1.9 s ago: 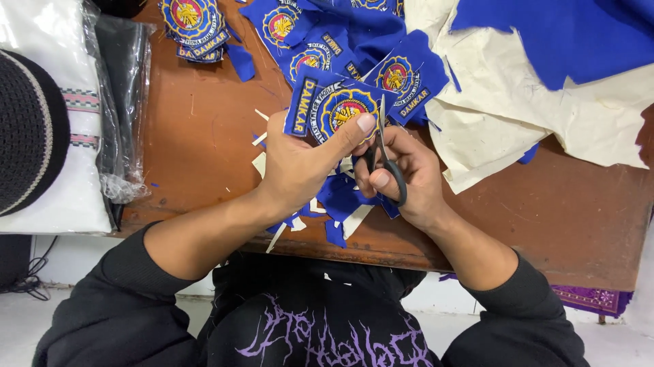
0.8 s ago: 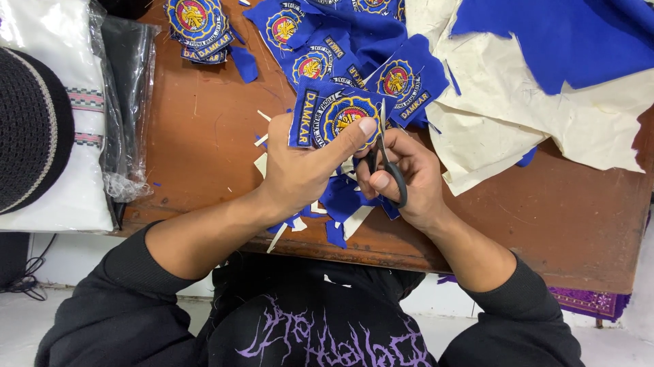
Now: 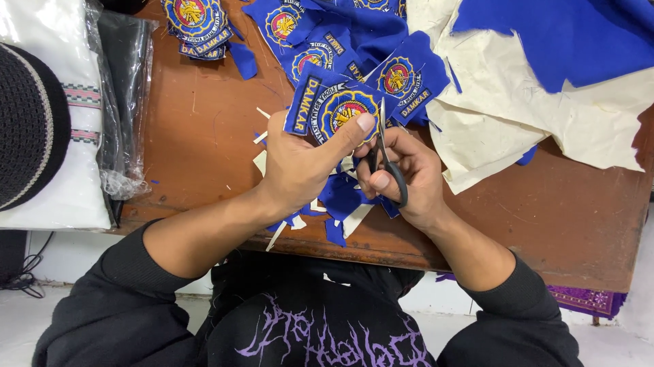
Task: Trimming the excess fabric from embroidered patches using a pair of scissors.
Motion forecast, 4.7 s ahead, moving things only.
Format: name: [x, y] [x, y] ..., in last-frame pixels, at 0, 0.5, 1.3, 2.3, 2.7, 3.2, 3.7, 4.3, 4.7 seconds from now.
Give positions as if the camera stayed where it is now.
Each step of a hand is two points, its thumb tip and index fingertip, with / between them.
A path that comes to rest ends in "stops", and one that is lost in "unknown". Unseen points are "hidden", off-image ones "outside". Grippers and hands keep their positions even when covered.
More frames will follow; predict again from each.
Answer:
left hand: [366, 115]/[358, 139] [367, 121]/[360, 139] [365, 118]/[358, 135] [365, 120]/[358, 139] [365, 117]/[357, 140] [364, 114]/[353, 144] [375, 121]/[352, 156] [375, 123]/[367, 154] [373, 122]/[365, 152]
right hand: [371, 176]/[363, 155] [373, 177]/[366, 154] [371, 175]/[366, 155] [371, 177]/[363, 153] [370, 176]/[363, 155] [371, 177]/[366, 153] [400, 182]/[364, 156] [390, 182]/[362, 148] [387, 184]/[362, 146]

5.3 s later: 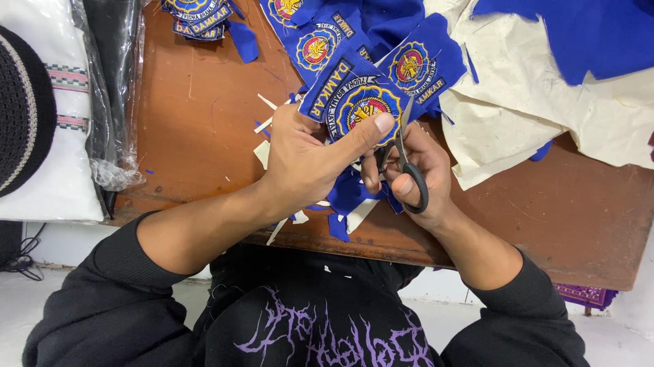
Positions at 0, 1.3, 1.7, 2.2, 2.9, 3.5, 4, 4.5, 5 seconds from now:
blue embroidered DAMKAR patch: [353, 101] [353, 106] [355, 109] [349, 105] [353, 110] [354, 113] [355, 118] stops
left hand: [391, 116]/[373, 161] [382, 114]/[376, 136] [385, 117]/[373, 156] [381, 117]/[378, 136] [383, 120]/[376, 141] [387, 119]/[376, 152] [386, 122]/[372, 156] [386, 122]/[374, 153] [386, 123]/[382, 140]
right hand: [397, 184]/[374, 147] [394, 183]/[376, 142] [401, 185]/[371, 141] [391, 186]/[368, 133] [394, 188]/[371, 126] [393, 184]/[373, 126] [392, 183]/[374, 130] [392, 180]/[377, 138] [392, 180]/[379, 141]

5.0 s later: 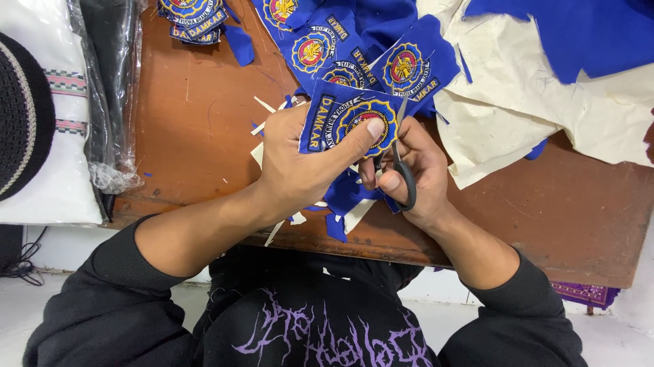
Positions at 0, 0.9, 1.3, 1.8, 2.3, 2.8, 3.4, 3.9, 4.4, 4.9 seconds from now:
blue embroidered DAMKAR patch: [349, 121] [346, 115] [340, 116] [345, 117] [349, 120] [349, 121] [345, 118] [344, 119] [341, 118] [341, 107]
left hand: [379, 122]/[375, 140] [374, 118]/[367, 136] [371, 117]/[363, 119] [379, 120]/[369, 140] [379, 120]/[361, 158] [380, 121]/[369, 150] [378, 122]/[365, 148] [379, 124]/[370, 141] [376, 123]/[366, 139] [373, 117]/[361, 126]
right hand: [386, 178]/[374, 141] [385, 179]/[375, 147] [380, 179]/[374, 152] [389, 182]/[367, 142] [390, 178]/[365, 126] [388, 180]/[370, 125] [386, 184]/[370, 137] [385, 185]/[372, 142] [385, 185]/[373, 147] [390, 181]/[375, 151]

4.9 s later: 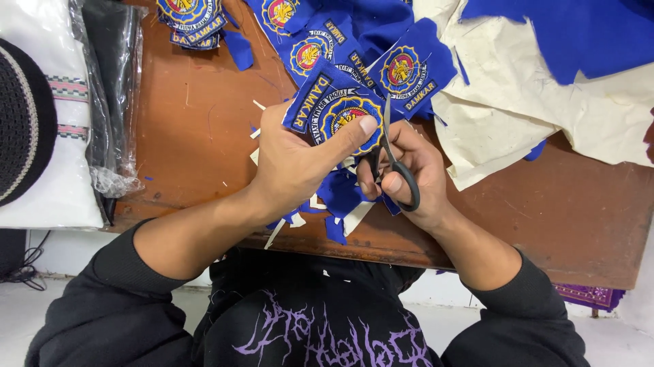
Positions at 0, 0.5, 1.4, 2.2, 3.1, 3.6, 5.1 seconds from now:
left hand: [369, 119]/[358, 129] [368, 117]/[354, 139] [368, 118]/[353, 142] [366, 116]/[353, 140] [376, 124]/[370, 154] [376, 122]/[368, 157] [375, 124]/[350, 182]
right hand: [387, 183]/[373, 153] [389, 184]/[365, 156] [387, 184]/[364, 154] [382, 185]/[366, 158] [391, 183]/[373, 162] [386, 187]/[365, 153] [382, 187]/[363, 140]

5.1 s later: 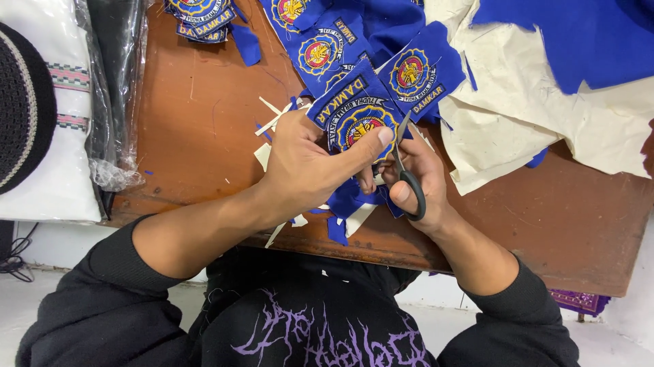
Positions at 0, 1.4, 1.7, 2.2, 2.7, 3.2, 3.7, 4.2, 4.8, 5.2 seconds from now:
blue embroidered DAMKAR patch: [355, 118] [351, 117] [353, 119] [354, 127] [358, 138] stops
left hand: [391, 126]/[362, 183] [389, 125]/[376, 156] [368, 117]/[371, 116] [380, 118]/[367, 123] [386, 134]/[379, 137] [392, 146]/[375, 144] [370, 138]/[381, 129] [391, 143]/[382, 141] [381, 139]/[382, 138] [387, 136]/[377, 134]
right hand: [392, 189]/[372, 140] [390, 190]/[372, 145] [392, 191]/[374, 148] [390, 189]/[382, 152] [398, 199]/[391, 161] [382, 194]/[394, 156] [384, 193]/[392, 157] [385, 191]/[396, 154] [401, 199]/[388, 162] [395, 198]/[391, 161]

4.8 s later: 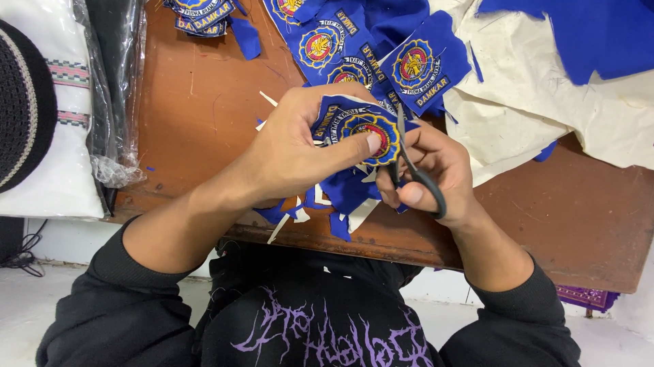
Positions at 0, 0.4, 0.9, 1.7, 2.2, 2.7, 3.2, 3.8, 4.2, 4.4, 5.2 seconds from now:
left hand: [382, 133]/[383, 132] [388, 130]/[378, 128] [390, 140]/[388, 136] [385, 137]/[379, 138] [384, 136]/[376, 137] [385, 136]/[375, 142] [386, 136]/[379, 139] [388, 135]/[374, 142] [385, 136]/[375, 138] [384, 134]/[373, 138] [384, 137]/[372, 144]
right hand: [403, 195]/[390, 156] [396, 193]/[393, 156] [414, 202]/[393, 148] [399, 192]/[393, 140] [396, 193]/[381, 140] [394, 194]/[377, 127] [391, 190]/[376, 125] [387, 188]/[381, 133] [386, 188]/[379, 141] [393, 193]/[374, 143] [397, 196]/[379, 144]

